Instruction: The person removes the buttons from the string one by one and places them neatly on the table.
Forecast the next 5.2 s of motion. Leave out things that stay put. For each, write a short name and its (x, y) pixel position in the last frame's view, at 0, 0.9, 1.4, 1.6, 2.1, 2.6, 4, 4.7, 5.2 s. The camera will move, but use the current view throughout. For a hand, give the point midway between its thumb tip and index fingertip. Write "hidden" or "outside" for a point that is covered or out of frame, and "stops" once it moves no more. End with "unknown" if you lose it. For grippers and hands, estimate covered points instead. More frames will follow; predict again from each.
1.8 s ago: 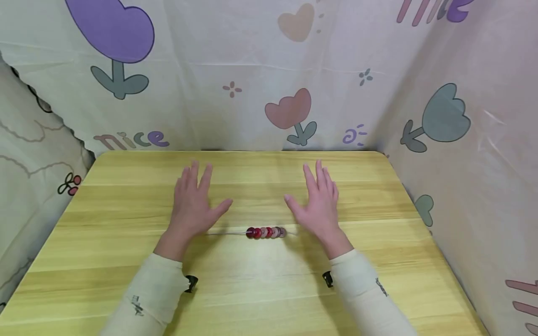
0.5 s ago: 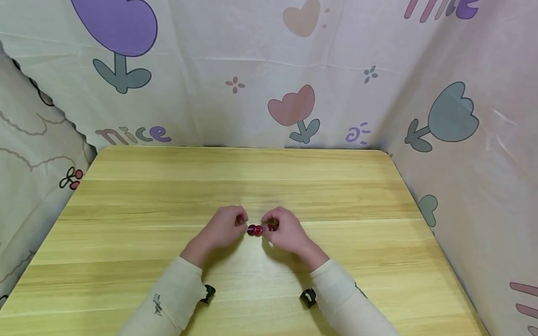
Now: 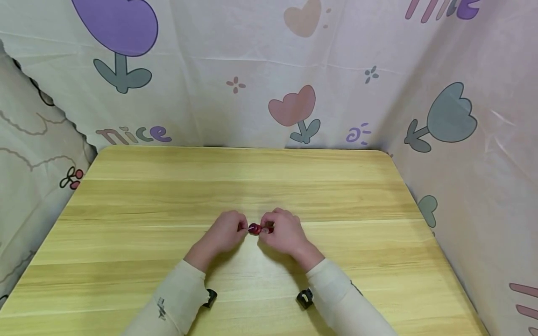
dark maroon button: (252, 229) (253, 225) (256, 225) (254, 224) (257, 222) (257, 222) (246, 220) (234, 216) (226, 216)
left hand: (240, 234) (241, 225) (245, 223) (244, 223) (246, 223) (246, 223) (243, 225) (230, 221) (222, 221)

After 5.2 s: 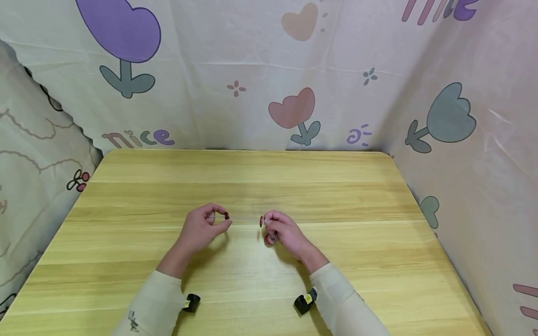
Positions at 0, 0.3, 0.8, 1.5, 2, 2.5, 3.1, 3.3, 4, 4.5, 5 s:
dark maroon button: (227, 217) (222, 217) (214, 216) (199, 220) (194, 225) (194, 230) stops
left hand: (222, 221) (218, 221) (209, 219) (194, 225) (188, 230) (189, 234) (189, 234) (189, 234) (196, 224) (216, 219) (234, 223)

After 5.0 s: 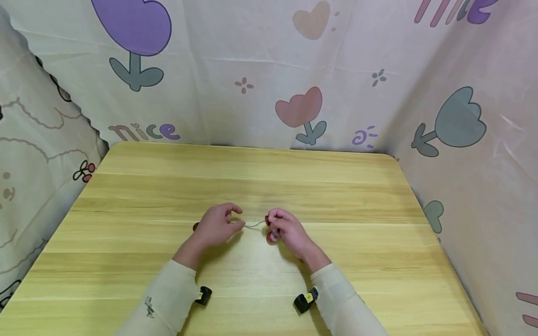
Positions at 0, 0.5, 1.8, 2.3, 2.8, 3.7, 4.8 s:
bright red button: (267, 220) (267, 220) (264, 221) (261, 218) (261, 219) (246, 218) (226, 214)
left hand: (237, 220) (249, 223) (247, 225) (248, 221) (256, 224) (241, 223) (220, 219)

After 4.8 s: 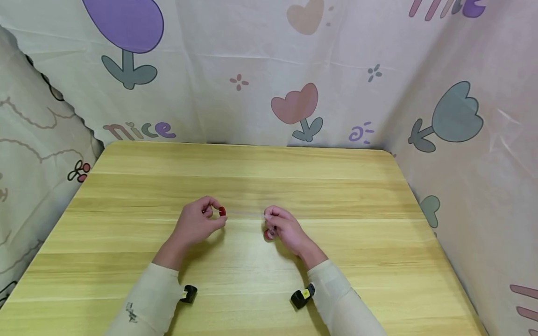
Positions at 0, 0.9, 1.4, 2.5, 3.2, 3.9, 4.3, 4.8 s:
bright red button: (222, 212) (209, 212) (195, 213) (177, 225) stops
left hand: (216, 217) (203, 218) (189, 218) (170, 228) (170, 228) (169, 225) (185, 213) (203, 207)

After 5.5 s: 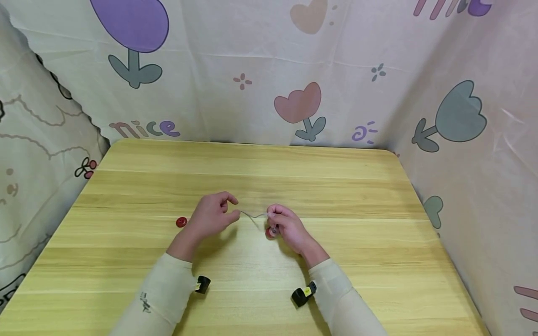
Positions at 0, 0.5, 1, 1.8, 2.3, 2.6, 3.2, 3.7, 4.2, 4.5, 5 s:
string of buttons: (272, 230) (271, 229) (271, 229) (271, 228) (267, 226) (265, 224) stops
left hand: (231, 211) (247, 218) (255, 219) (241, 210) (229, 204) (224, 203) (218, 205) (222, 213) (224, 216) (240, 215) (251, 217)

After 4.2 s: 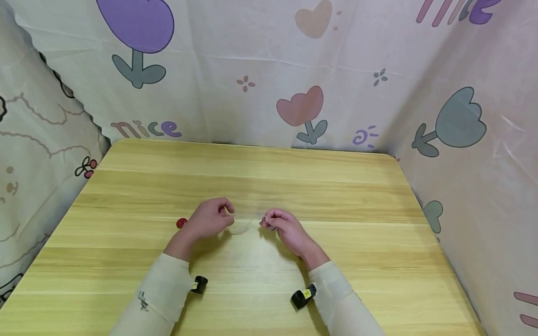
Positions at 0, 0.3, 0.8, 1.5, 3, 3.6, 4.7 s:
left hand: (226, 218) (242, 216) (253, 218) (247, 213) (245, 210) (246, 216) (242, 215)

